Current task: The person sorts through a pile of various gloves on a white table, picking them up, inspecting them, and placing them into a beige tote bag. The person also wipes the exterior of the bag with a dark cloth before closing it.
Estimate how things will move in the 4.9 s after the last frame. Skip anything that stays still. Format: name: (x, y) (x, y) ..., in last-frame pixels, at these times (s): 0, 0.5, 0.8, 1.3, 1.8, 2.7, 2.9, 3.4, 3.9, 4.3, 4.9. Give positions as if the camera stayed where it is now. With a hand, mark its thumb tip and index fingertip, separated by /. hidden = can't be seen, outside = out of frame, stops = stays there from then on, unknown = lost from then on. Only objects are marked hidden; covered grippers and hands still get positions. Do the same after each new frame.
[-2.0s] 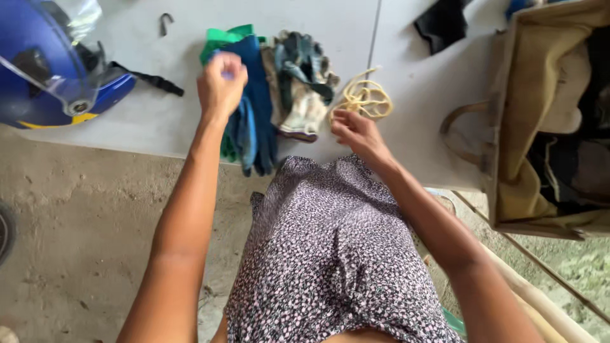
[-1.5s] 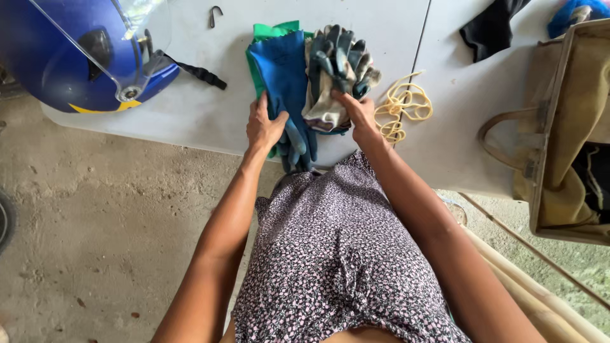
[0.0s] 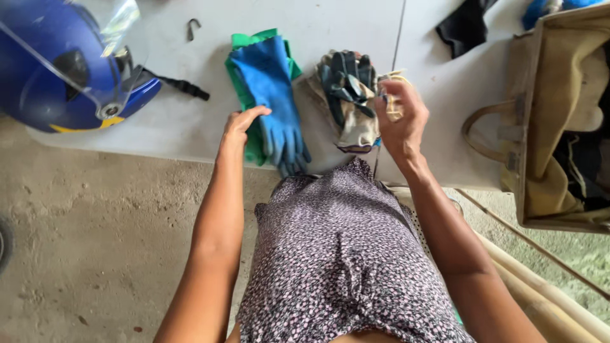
beige canvas tote bag: (567, 119) (567, 119) (567, 119) (567, 119) (567, 119) (567, 119) (567, 119) (567, 119) (567, 119) (531, 133) outside
bunch of blue and green rubber gloves: (268, 97) (270, 88) (270, 84) (267, 83) (279, 63) (344, 59) (360, 45) (443, 85) (545, 127) outside (566, 100)
small gray and turquoise glove: hidden hidden hidden hidden (256, 109) (212, 85) stops
left hand: (268, 112)/(262, 113) (308, 131)/(297, 100) (276, 89)/(271, 69) (279, 73)/(290, 52) (304, 90)/(301, 85) (341, 69)/(354, 60) (368, 67)/(365, 54) (441, 13)/(420, 38) (482, 129)/(473, 82) (515, 104)/(498, 99) (609, 95)/(582, 92)
right hand: (377, 102)/(384, 86) (284, 116)/(302, 74) (309, 105)/(305, 86) (304, 78)/(310, 53) (311, 82)/(310, 63) (338, 88)/(350, 38) (344, 110)/(351, 59) (404, 109)/(406, 80) (517, 140)/(531, 108) outside (555, 93)/(579, 84)

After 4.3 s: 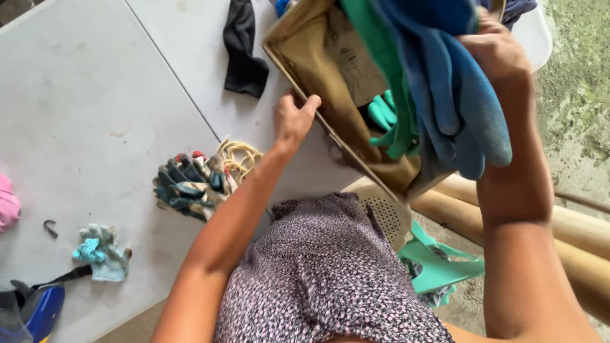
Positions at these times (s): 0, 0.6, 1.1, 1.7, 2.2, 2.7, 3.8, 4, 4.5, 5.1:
beige canvas tote bag: (362, 95) (399, 54) (413, 31) (409, 54) (410, 67) (401, 88) (401, 88) (401, 88) (439, 113) (430, 76)
bunch of blue and green rubber gloves: (429, 71) (353, 61) (352, 51) (357, 90) (377, 82) (377, 82) (377, 82) (377, 82) hidden hidden
stack of white and dark green work gloves: (195, 186) (195, 186) (195, 186) (195, 186) (195, 186) (195, 186) (238, 182) (333, 150) (402, 70) (384, 62)
left hand: (318, 96)/(311, 96) (339, 66)/(325, 74) (355, 72)/(339, 83) (359, 84)/(351, 97) (349, 79)/(338, 95) (217, 111)/(204, 96) (253, 215)/(246, 188) (294, 176)/(299, 157) (368, 104)/(359, 114) (379, 85)/(367, 96)
right hand: (438, 57)/(426, 24) (355, 52)/(367, 30) (308, 71)/(300, 44) (319, 59)/(308, 36) (372, 50)/(376, 11) (326, 133)/(318, 123) (257, 199)/(259, 182) (344, 176)/(350, 154) (403, 80)/(406, 71) (370, 80)/(373, 80)

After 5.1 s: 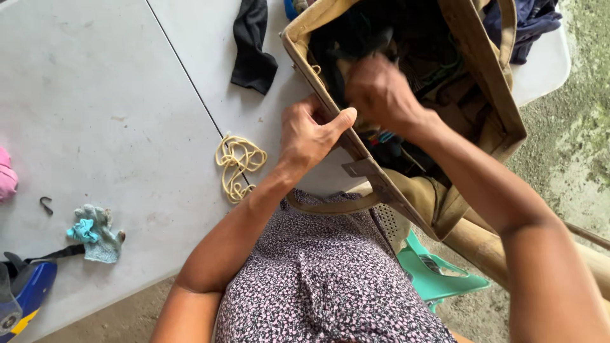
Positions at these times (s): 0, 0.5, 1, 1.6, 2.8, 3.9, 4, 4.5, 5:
beige canvas tote bag: (410, 105) (416, 83) (397, 86) (397, 86) (397, 86) (397, 86) (397, 86) (428, 99) (423, 118)
stack of white and dark green work gloves: (367, 76) (372, 49) (404, 99) stops
black cloth: (252, 50) (252, 50) (252, 50) (101, 100) (154, 183) (161, 209) stops
yellow cord: (239, 164) (239, 164) (239, 164) (239, 164) (239, 164) (271, 136) (248, 144) (210, 172) (210, 172)
blue and pink fabric bundle: outside outside outside outside (243, 45) stops
left hand: (353, 110)/(340, 118) (355, 108)/(322, 107) (257, 92)/(254, 71) (133, 131)/(93, 117) (154, 211)/(122, 208) (161, 197)/(127, 191) (197, 179)/(171, 164) (359, 149)/(350, 127) (349, 65)/(342, 69)
right hand: (352, 93)/(354, 95) (342, 81)/(339, 34) (310, 88)/(298, 69) outside (148, 160)/(153, 157) (273, 139)/(272, 112) (257, 162)/(248, 138) (503, 71)/(522, 69) (527, 95)/(542, 78)

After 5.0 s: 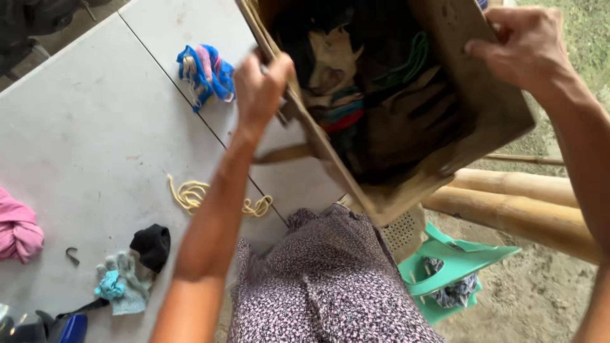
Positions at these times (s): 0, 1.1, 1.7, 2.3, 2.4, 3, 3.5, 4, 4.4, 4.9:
beige canvas tote bag: (386, 95) (288, 136) (296, 132) (292, 129) (284, 130) (262, 201) outside outside outside outside
black cloth: (151, 247) (151, 247) (151, 247) (151, 247) (151, 247) (151, 247) (151, 247) (151, 247) (66, 338) outside
left hand: (284, 56)/(282, 63) (278, 97)/(270, 79) (297, 101)/(292, 83) (261, 223)/(202, 222) (275, 224)/(211, 222) (223, 336)/outside outside outside outside outside
right hand: (476, 43)/(486, 23) (342, 124)/(335, 101) (333, 109)/(310, 74) (331, 94)/(308, 77) (332, 92)/(308, 78) (295, 169)/(272, 151) (182, 322)/(159, 323) (152, 196)/(147, 188) (85, 320)/(68, 326) outside

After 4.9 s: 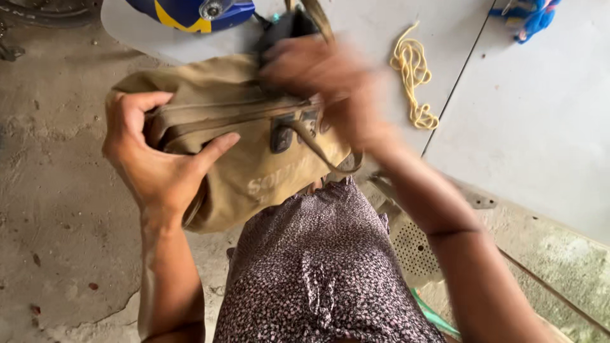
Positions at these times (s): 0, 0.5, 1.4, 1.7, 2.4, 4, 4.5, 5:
beige canvas tote bag: (238, 133) (273, 120) (285, 116) (285, 114) (294, 106) hidden hidden (311, 77)
black cloth: (286, 40) (337, 69) (383, 56) (389, 93) (373, 66) (391, 103) (396, 140) (451, 98)
left hand: (232, 130)/(169, 110) (281, 127)/(230, 99) (283, 129)/(234, 92) (284, 126)/(234, 89) (282, 121)/(239, 81) unknown
right hand: (295, 82)/(277, 70) (364, 92)/(354, 70) (393, 62)/(385, 45) (398, 84)/(366, 95) (418, 98)/(404, 78) (396, 120)/(386, 106) (410, 148)/(401, 131) (442, 123)/(445, 104)

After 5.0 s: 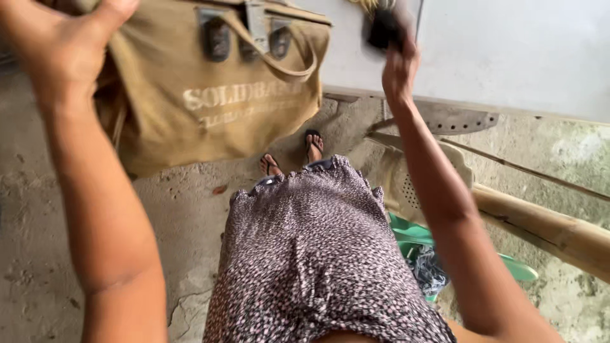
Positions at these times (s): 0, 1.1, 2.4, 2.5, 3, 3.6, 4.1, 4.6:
beige canvas tote bag: (210, 76) (177, 129) (207, 191) (208, 182) (210, 140) (280, 42) (260, 42) (285, 84)
black cloth: (383, 29) (257, 27) (177, 62) (143, 111) outside (420, 68) outside outside
left hand: (117, 24)/outside (195, 199)/(150, 177) (266, 226)/(272, 226) (277, 221)/(285, 220) (294, 179)/(289, 173) (341, 95)/(356, 106) (328, 124)/(310, 50) (280, 178)/(296, 160)
right hand: (385, 58)/(380, 37) (317, 81)/(309, 53) (205, 38)/(193, 50) (200, 43)/(188, 54) outside (418, 85)/(409, 79) outside outside

